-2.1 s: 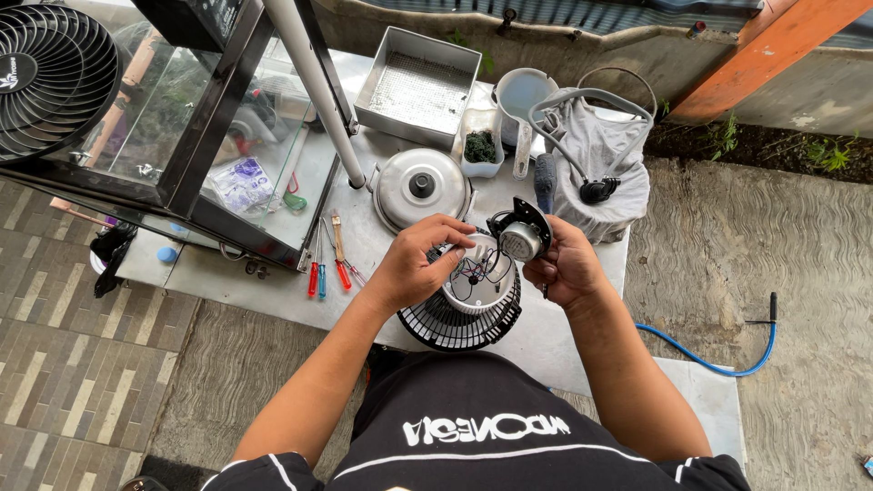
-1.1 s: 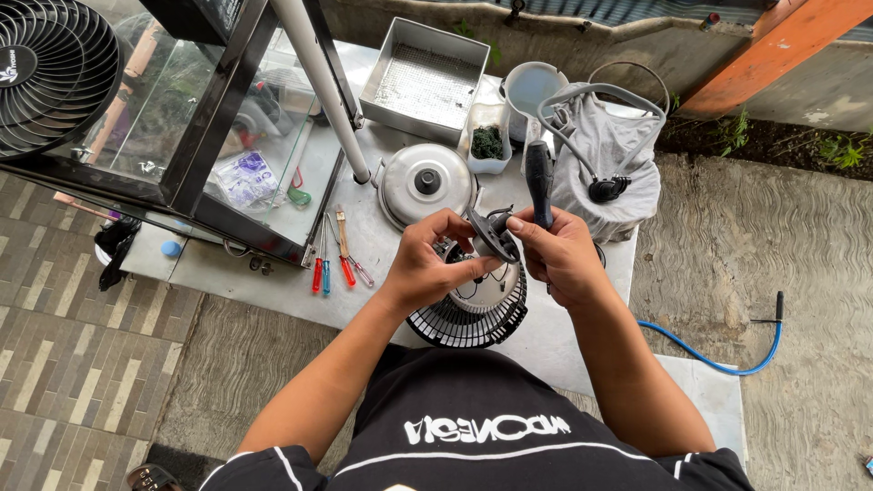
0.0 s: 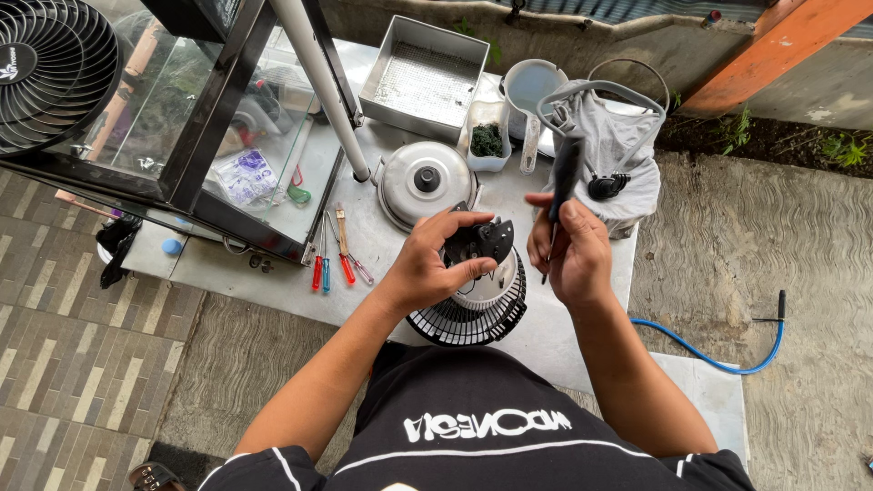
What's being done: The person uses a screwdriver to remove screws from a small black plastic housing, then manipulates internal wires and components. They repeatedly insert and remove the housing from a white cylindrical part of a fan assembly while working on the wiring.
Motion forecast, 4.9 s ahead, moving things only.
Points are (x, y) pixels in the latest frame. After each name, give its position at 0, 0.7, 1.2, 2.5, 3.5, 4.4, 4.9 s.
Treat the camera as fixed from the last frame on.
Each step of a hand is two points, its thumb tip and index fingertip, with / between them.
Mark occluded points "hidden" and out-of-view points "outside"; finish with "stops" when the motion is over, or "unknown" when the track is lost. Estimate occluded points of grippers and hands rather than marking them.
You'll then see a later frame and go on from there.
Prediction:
screwdriver with dark blue-grey handle: (562, 191) (604, 216) (593, 231) (542, 230) (529, 216) (540, 209) (559, 212)
left hand: (496, 271)/(490, 218) (509, 282)/(500, 230) (510, 287)/(501, 235) (496, 274)/(483, 224) (499, 274)/(483, 224) (501, 279)/(482, 225) (492, 266)/(473, 241)
right hand: (574, 205)/(533, 200) (586, 228)/(583, 196) (565, 250)/(567, 212) (512, 257)/(519, 215) (498, 250)/(503, 208) (491, 246)/(508, 188) (493, 245)/(516, 176)

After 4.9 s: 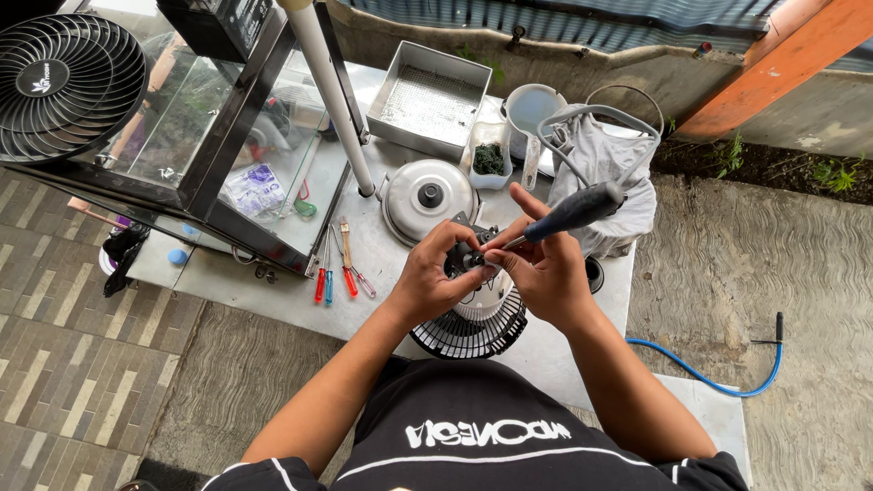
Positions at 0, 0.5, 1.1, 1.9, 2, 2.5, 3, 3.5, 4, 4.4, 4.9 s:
screwdriver with dark blue-grey handle: (555, 222) (557, 235) (557, 235) (564, 243) (564, 246) (547, 222) (535, 216) (534, 226) (546, 235) (563, 231) (575, 227)
right hand: (493, 254)/(514, 188) (492, 258)/(505, 214) (493, 259)/(504, 211) (502, 262)/(515, 196) (495, 264)/(511, 203) (498, 257)/(505, 213) (493, 252)/(507, 203) (492, 253)/(509, 197) (496, 254)/(516, 210) (502, 251)/(537, 189) (513, 243)/(546, 186)

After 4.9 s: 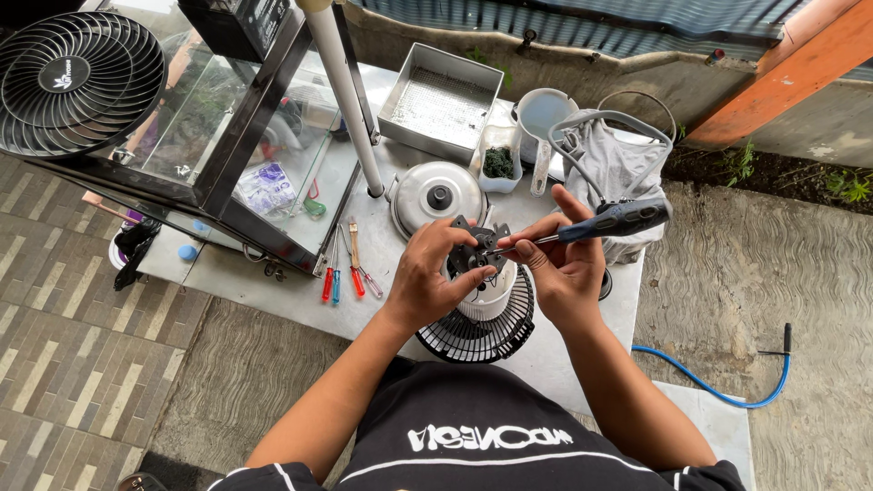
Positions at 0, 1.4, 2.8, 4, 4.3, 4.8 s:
screwdriver with dark blue-grey handle: (584, 229) (568, 219) (535, 214) (504, 207) (485, 202) (402, 177)
black plastic housing with small silver motor: (475, 250) (451, 238) hidden hidden hidden hidden
fan assembly with white cylinder and black grille: (477, 310) (477, 310) (461, 285) (443, 295) stops
left hand: (493, 272)/(471, 242) (458, 251)/(437, 217) (378, 217)/(394, 215) (432, 250)/(427, 234) (388, 247)/(387, 237) (248, 237)/(245, 216)
right hand: (522, 244)/(556, 188) (510, 237)/(537, 187) (487, 231)/(506, 192) (470, 221)/(484, 186) (450, 213)/(465, 182) (381, 187)/(374, 163)

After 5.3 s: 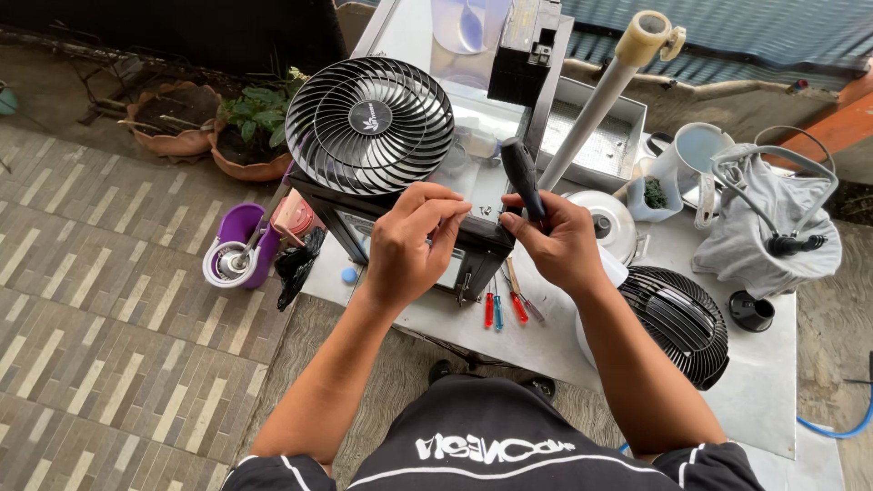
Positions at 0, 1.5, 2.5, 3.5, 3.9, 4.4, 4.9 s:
screwdriver with dark blue-grey handle: (525, 188) (619, 195) (685, 249) (744, 245) (745, 252) (757, 264) (758, 273)
black plastic housing with small silver motor: hidden hidden hidden (695, 289) (704, 294) (704, 280) (728, 261)
fan assembly with white cylinder and black grille: (652, 321) (652, 321) (644, 299) (713, 309) (726, 317) (734, 319) (734, 319)
left hand: (456, 210)/(462, 205) (520, 257)/(528, 253) (566, 241)/(545, 242) (726, 333)/(702, 268) (702, 280)/(689, 285) (697, 244)/(710, 253) (735, 253)/(750, 248)
right hand: (507, 220)/(508, 206) (588, 217)/(582, 203) (672, 262)/(677, 268) (713, 267)/(710, 265) (722, 271)/(714, 266) (724, 291)/(722, 263) (720, 288)/(725, 270)

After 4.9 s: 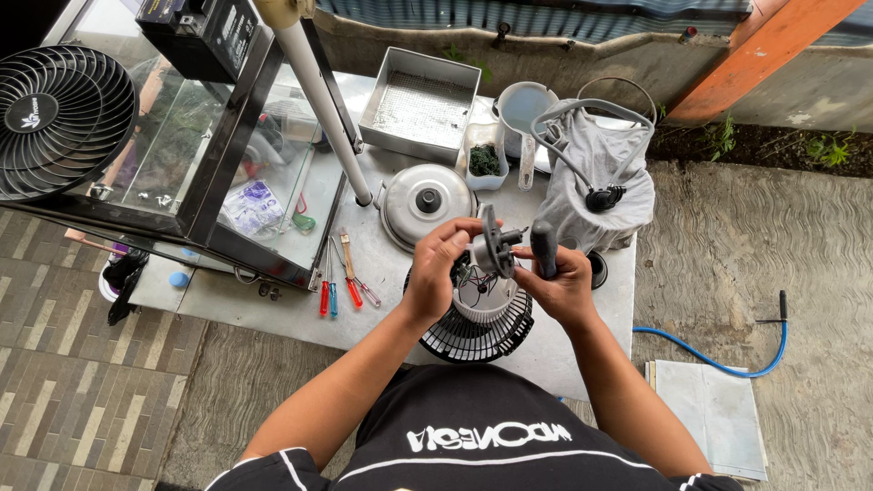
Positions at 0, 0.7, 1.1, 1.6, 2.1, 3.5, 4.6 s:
screwdriver with dark blue-grey handle: (544, 252) (583, 240) (551, 246) (580, 245) (571, 234) (606, 252) (508, 336)
black plastic housing with small silver motor: (494, 244) (491, 232) (515, 236) (527, 234) (515, 225) (505, 220) (506, 236)
left hand: (464, 238)/(491, 231) (511, 268)/(488, 219) (517, 274)/(506, 224) (478, 239)/(471, 211) (478, 235)/(488, 223) (473, 233)/(481, 230) (471, 245)/(477, 239)
right hand: (511, 271)/(515, 251) (539, 250)/(544, 233) (515, 266)/(530, 237) (548, 254)/(552, 253) (541, 239)/(540, 240) (602, 249)/(595, 241) (494, 315)/(499, 306)

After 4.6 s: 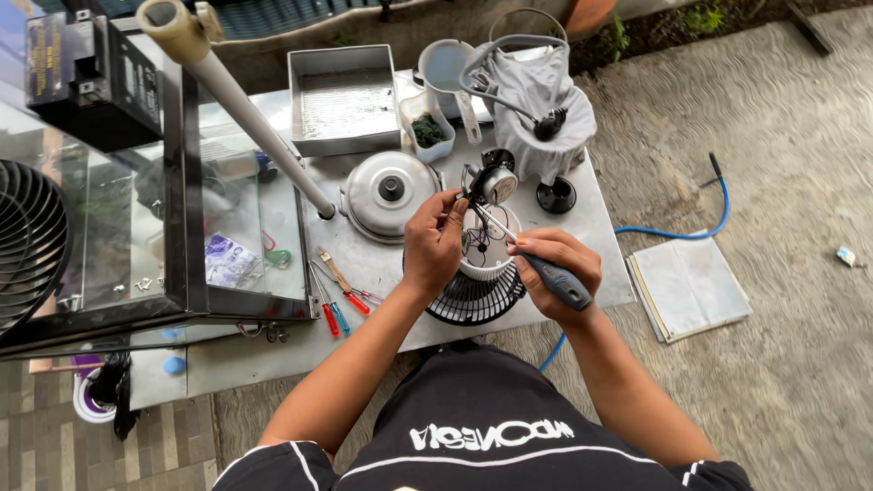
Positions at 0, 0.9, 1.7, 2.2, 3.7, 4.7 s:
screwdriver with dark blue-grey handle: (540, 266) (537, 248) (533, 267) (526, 269) (522, 260) (519, 249)
right hand: (517, 254)/(521, 242) (554, 264)/(541, 239) (541, 273)/(519, 256) (523, 283)/(533, 249) (518, 262)/(521, 243) (519, 255)/(524, 255)

